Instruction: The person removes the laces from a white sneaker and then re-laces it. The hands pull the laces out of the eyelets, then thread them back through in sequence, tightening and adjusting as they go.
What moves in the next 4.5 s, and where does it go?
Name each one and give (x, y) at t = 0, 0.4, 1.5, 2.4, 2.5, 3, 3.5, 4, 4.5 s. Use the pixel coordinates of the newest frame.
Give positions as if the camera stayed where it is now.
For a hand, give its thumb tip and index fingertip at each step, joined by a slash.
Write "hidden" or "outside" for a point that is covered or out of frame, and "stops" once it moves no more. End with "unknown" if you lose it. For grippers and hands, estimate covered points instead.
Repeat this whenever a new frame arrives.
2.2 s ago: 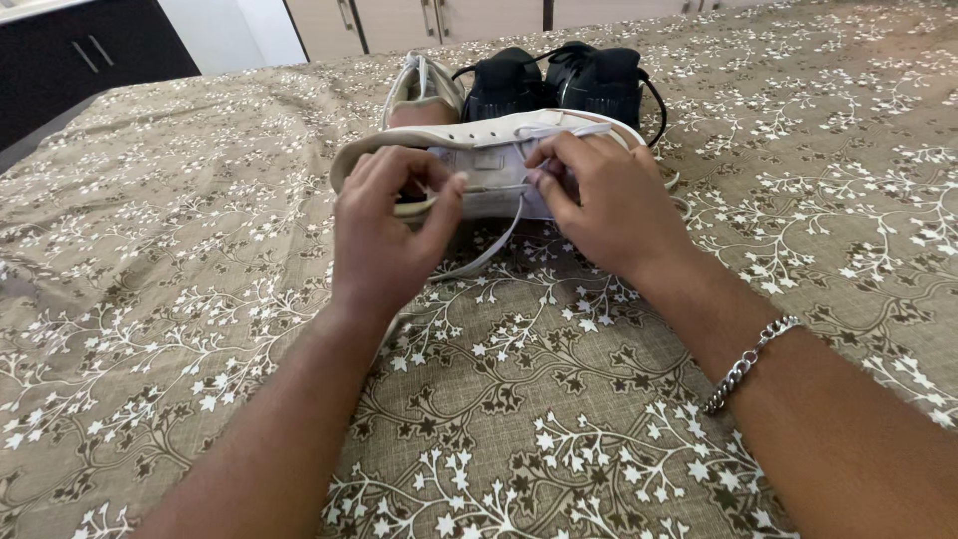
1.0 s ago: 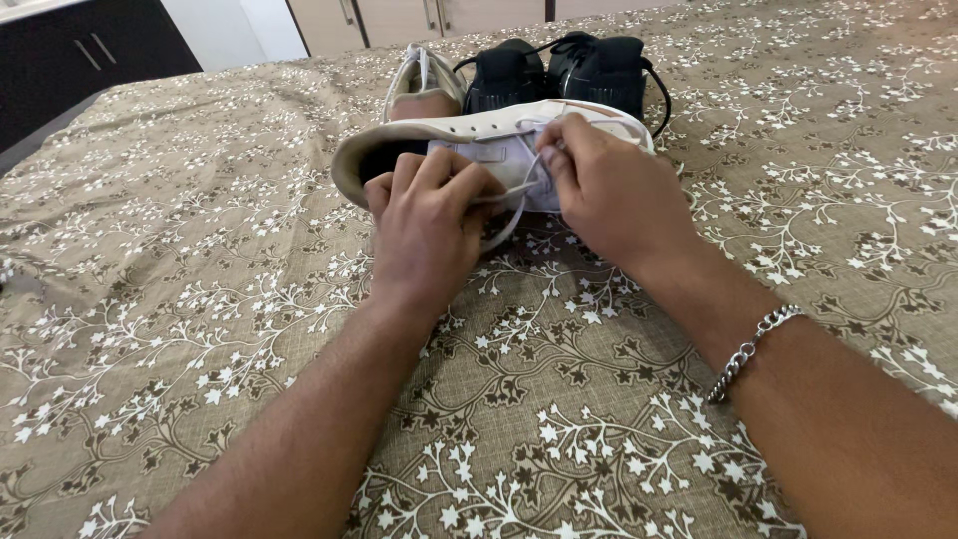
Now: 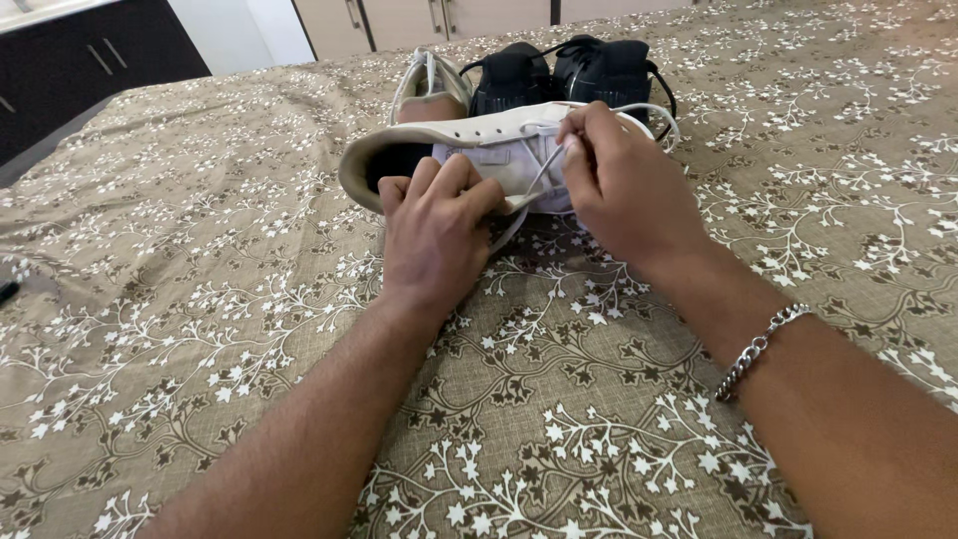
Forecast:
white shoelace: (546, 165) (535, 187) (535, 185) (529, 181) (535, 173) (523, 180) (539, 170) (531, 188) (529, 186)
left hand: (487, 208)/(496, 208) (502, 224)/(491, 197) (518, 250)/(500, 189) (474, 225)/(491, 208) (478, 224)/(493, 214) (483, 230)/(486, 206) (508, 228)/(484, 205) (508, 226)/(489, 203) (500, 218)/(496, 198)
right hand: (569, 142)/(572, 132) (542, 184)/(527, 163) (547, 182)/(534, 165) (544, 187)/(538, 161) (545, 181)/(546, 163) (537, 197)/(531, 165) (565, 144)/(570, 133) (551, 178)/(552, 164) (542, 181)/(531, 160)

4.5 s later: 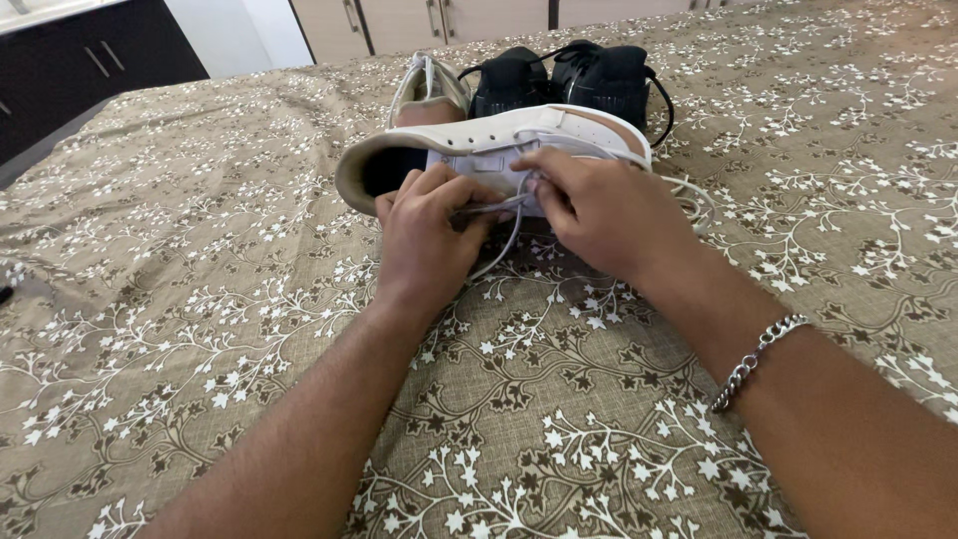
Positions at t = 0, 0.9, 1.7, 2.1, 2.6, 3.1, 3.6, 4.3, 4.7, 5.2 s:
white shoelace: (522, 189) (521, 193) (540, 168) (603, 184) (541, 156) (564, 156) (530, 164) (533, 163) (528, 166) (538, 162)
left hand: (494, 220)/(490, 201) (500, 223)/(503, 197) (502, 217)/(503, 193) (509, 218)/(499, 194) (510, 218)/(489, 194) (508, 217)/(487, 197) (502, 220)/(486, 195) (505, 222)/(469, 201) stops
right hand: (536, 184)/(525, 163) (537, 179)/(538, 173) (573, 141)/(573, 138) (646, 79)/(667, 70) (549, 163)/(563, 144) (581, 156)/(583, 149) (529, 182)/(540, 164) (534, 181)/(544, 170) (527, 187)/(535, 176) (537, 171)/(542, 164)

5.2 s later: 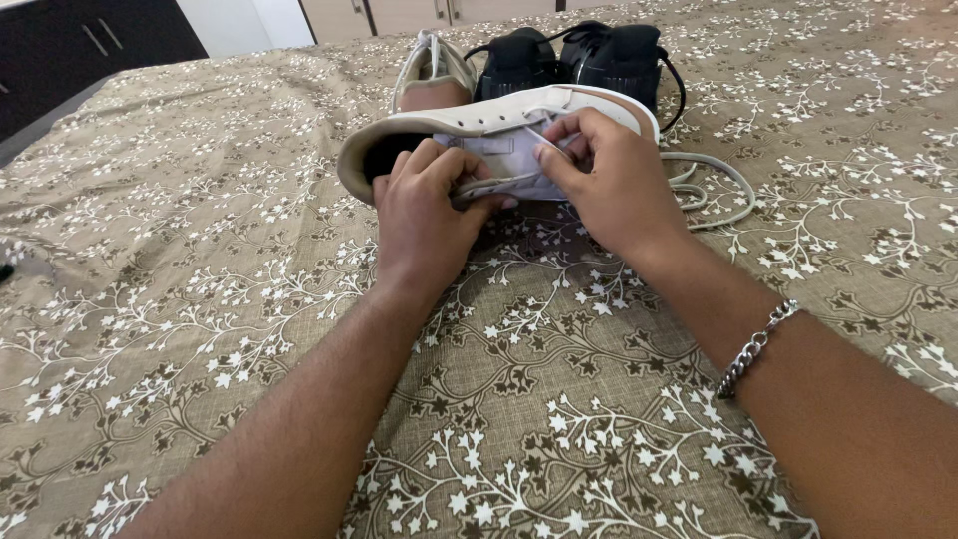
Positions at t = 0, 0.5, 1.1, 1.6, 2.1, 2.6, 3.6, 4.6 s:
white shoelace: (545, 144) (534, 147) (537, 142) (529, 130) (539, 142) (550, 138) (540, 122) (528, 129)
left hand: (509, 207)/(477, 180) (505, 205)/(477, 178) (505, 203)/(472, 177) (496, 194)/(472, 175) (501, 201)/(475, 177) (506, 201)/(475, 177) (504, 200)/(474, 178) (488, 195)/(471, 177)
right hand: (543, 153)/(549, 146) (540, 171)/(544, 164) (538, 163)/(548, 156) (511, 187)/(516, 171) (541, 159)/(568, 165) (556, 152)/(570, 144) (543, 142)/(561, 134) (510, 201)/(509, 173)

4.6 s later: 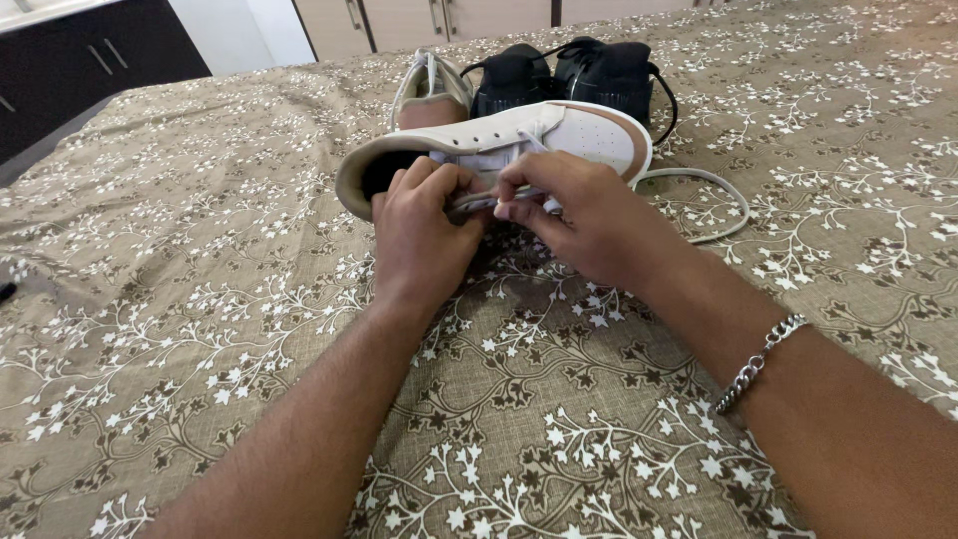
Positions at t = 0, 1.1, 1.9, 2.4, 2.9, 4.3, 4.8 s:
white shoelace: (524, 148) (519, 155) (562, 204) (523, 155) (519, 172) (569, 216) (552, 193)
right hand: (507, 217)/(506, 191) (512, 205)/(519, 192) (564, 153)/(589, 152) (518, 200)/(517, 179) (485, 253)/(499, 237) (751, 12)/(757, 43) (546, 182)/(563, 162)

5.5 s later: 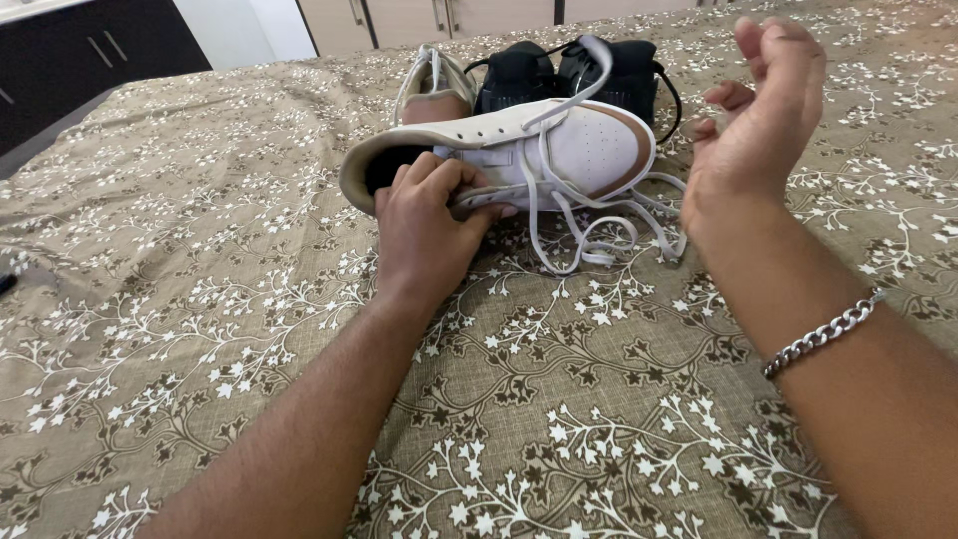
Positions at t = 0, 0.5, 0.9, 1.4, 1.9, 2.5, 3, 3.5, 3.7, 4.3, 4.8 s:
white shoelace: (572, 207) (540, 197) (547, 172) (526, 189) (533, 179) (530, 174) (508, 192) (519, 186) (532, 176) (578, 258) (571, 223)
left hand: (506, 214)/(477, 193) (494, 215)/(481, 186) (462, 229)/(483, 187) (464, 232)/(481, 185) (463, 234)/(480, 188) (467, 223)/(479, 190) (467, 231)/(478, 186) (463, 225)/(479, 186) (464, 229)/(480, 185) (498, 232)/(487, 159) (506, 205)/(484, 162)
right hand: (767, 55)/(763, 51) (520, 183)/(538, 169) (534, 172)/(552, 128) (510, 218)/(515, 194) (513, 181)/(533, 183) (523, 194)/(547, 213) (506, 179)/(519, 162) (517, 192)/(512, 172) (523, 180)/(533, 180) (528, 166)/(553, 150) (547, 158)/(564, 150)

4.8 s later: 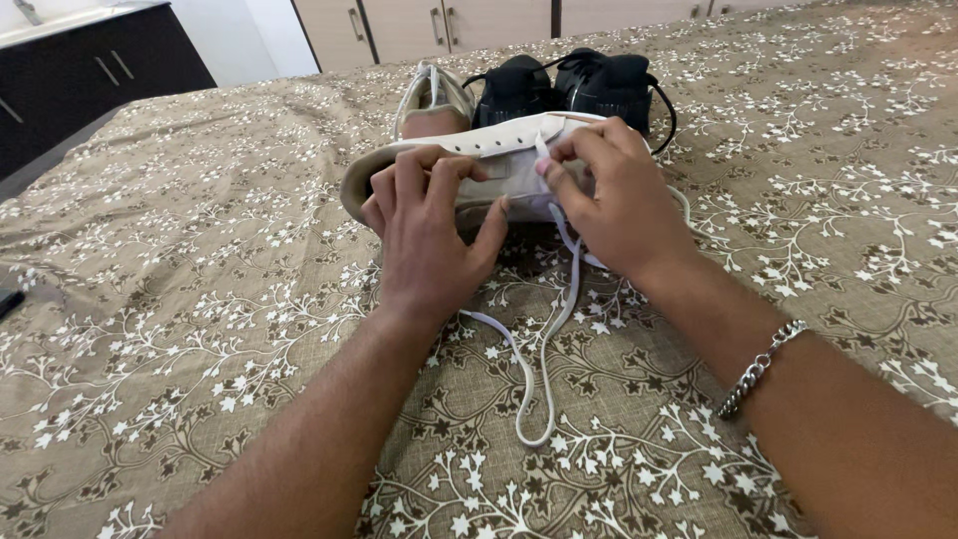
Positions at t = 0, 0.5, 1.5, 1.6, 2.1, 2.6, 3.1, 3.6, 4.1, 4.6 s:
left hand: (501, 216)/(478, 174) (495, 223)/(498, 179) (505, 232)/(515, 197) (498, 231)/(513, 204) (502, 232)/(522, 214) (509, 239)/(516, 208) (513, 233)/(506, 201) (577, 250)/(555, 234) (524, 230)/(512, 177) (520, 231)/(509, 202)
right hand: (540, 169)/(557, 161) (538, 149)/(542, 147) (624, 106)/(646, 103) (579, 137)/(587, 147) (542, 197)/(560, 183) (571, 132)/(595, 134) (546, 161)/(560, 169) (547, 181)/(561, 169) (556, 155)/(566, 146) (553, 181)/(571, 167)

